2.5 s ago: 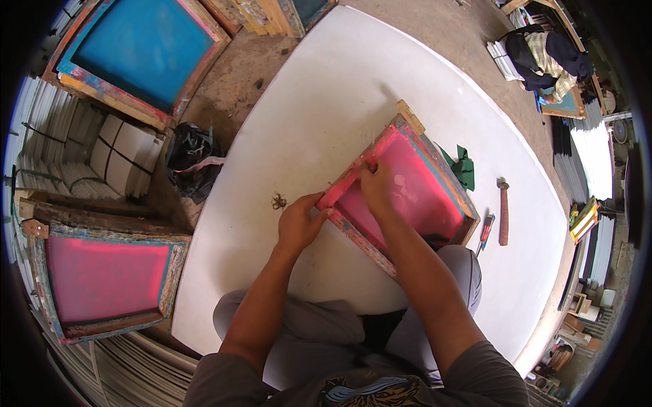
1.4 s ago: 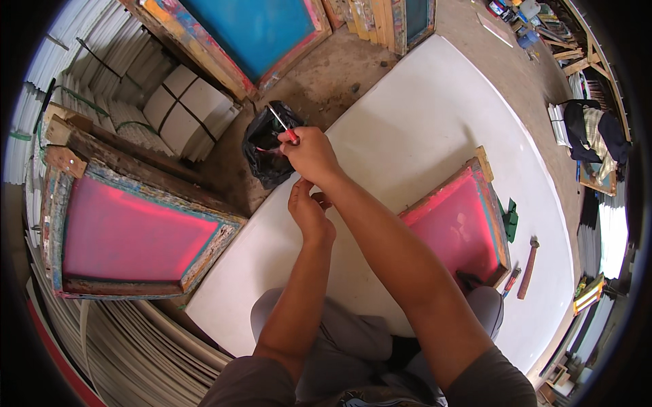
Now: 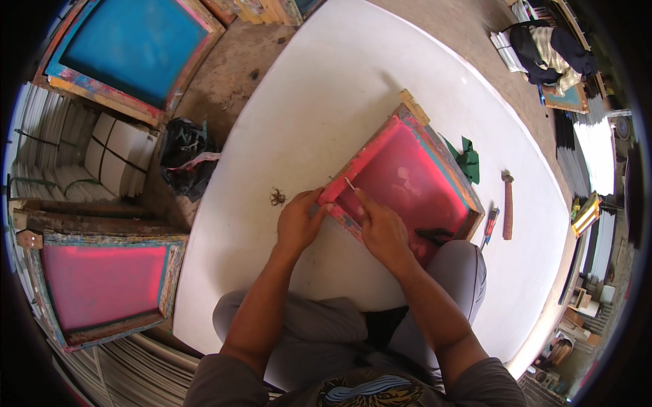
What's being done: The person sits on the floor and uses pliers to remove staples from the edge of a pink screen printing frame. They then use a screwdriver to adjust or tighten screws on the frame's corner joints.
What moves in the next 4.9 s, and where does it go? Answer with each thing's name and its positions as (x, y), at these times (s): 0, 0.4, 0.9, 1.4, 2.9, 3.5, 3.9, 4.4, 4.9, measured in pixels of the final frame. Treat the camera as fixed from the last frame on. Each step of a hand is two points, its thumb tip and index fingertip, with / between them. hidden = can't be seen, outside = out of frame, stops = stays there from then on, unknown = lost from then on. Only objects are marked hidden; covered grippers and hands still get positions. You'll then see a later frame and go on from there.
red-handled screwdriver: (354, 189) (352, 189) (350, 188) (355, 194) (366, 200) (363, 184) (360, 181) (363, 190) (375, 192)
right hand: (364, 211)/(360, 192) (358, 215)/(361, 191) (356, 214)/(356, 193) (356, 210)/(355, 191) (367, 213)/(367, 199) (369, 199)/(366, 184) (361, 196)/(361, 181) (362, 193)/(363, 175) (372, 202)/(378, 190)

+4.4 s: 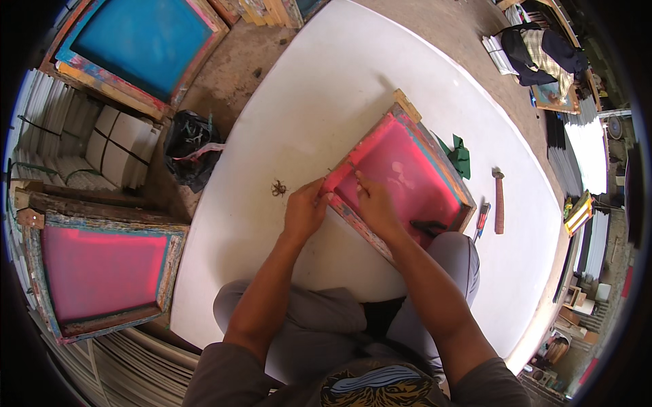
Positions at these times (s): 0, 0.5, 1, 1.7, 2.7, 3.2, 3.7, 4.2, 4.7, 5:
red-handled screwdriver: (360, 183) (371, 185) (360, 187) (355, 197) (354, 196) (355, 195) (354, 197) (353, 192) (361, 199) (365, 207)
left hand: (330, 194)/(323, 178) (330, 193)/(325, 178) (337, 205)/(325, 196) (338, 216)/(325, 212) (337, 215)/(321, 214) (337, 214)/(321, 215) (335, 214)/(322, 211) stops
right hand: (358, 186)/(359, 170) (368, 194)/(374, 184) (365, 204)/(365, 187) (363, 212)/(360, 198) (359, 208)/(355, 194) (364, 208)/(360, 190) (363, 210)/(356, 196) (363, 213)/(357, 191) (368, 203)/(356, 191) (370, 203)/(358, 197)

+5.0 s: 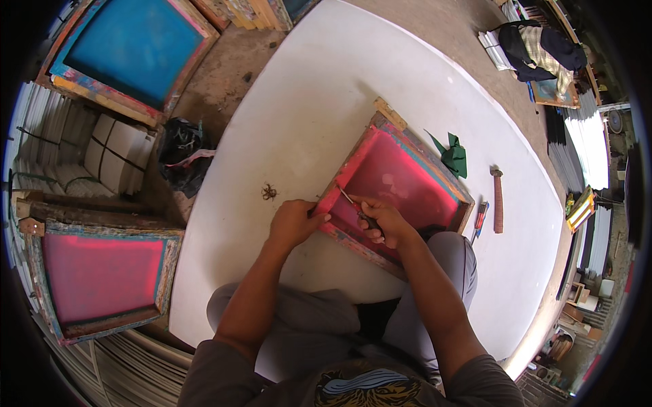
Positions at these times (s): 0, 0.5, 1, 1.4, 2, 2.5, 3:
red-handled screwdriver: (358, 209) (353, 183) (351, 187) stops

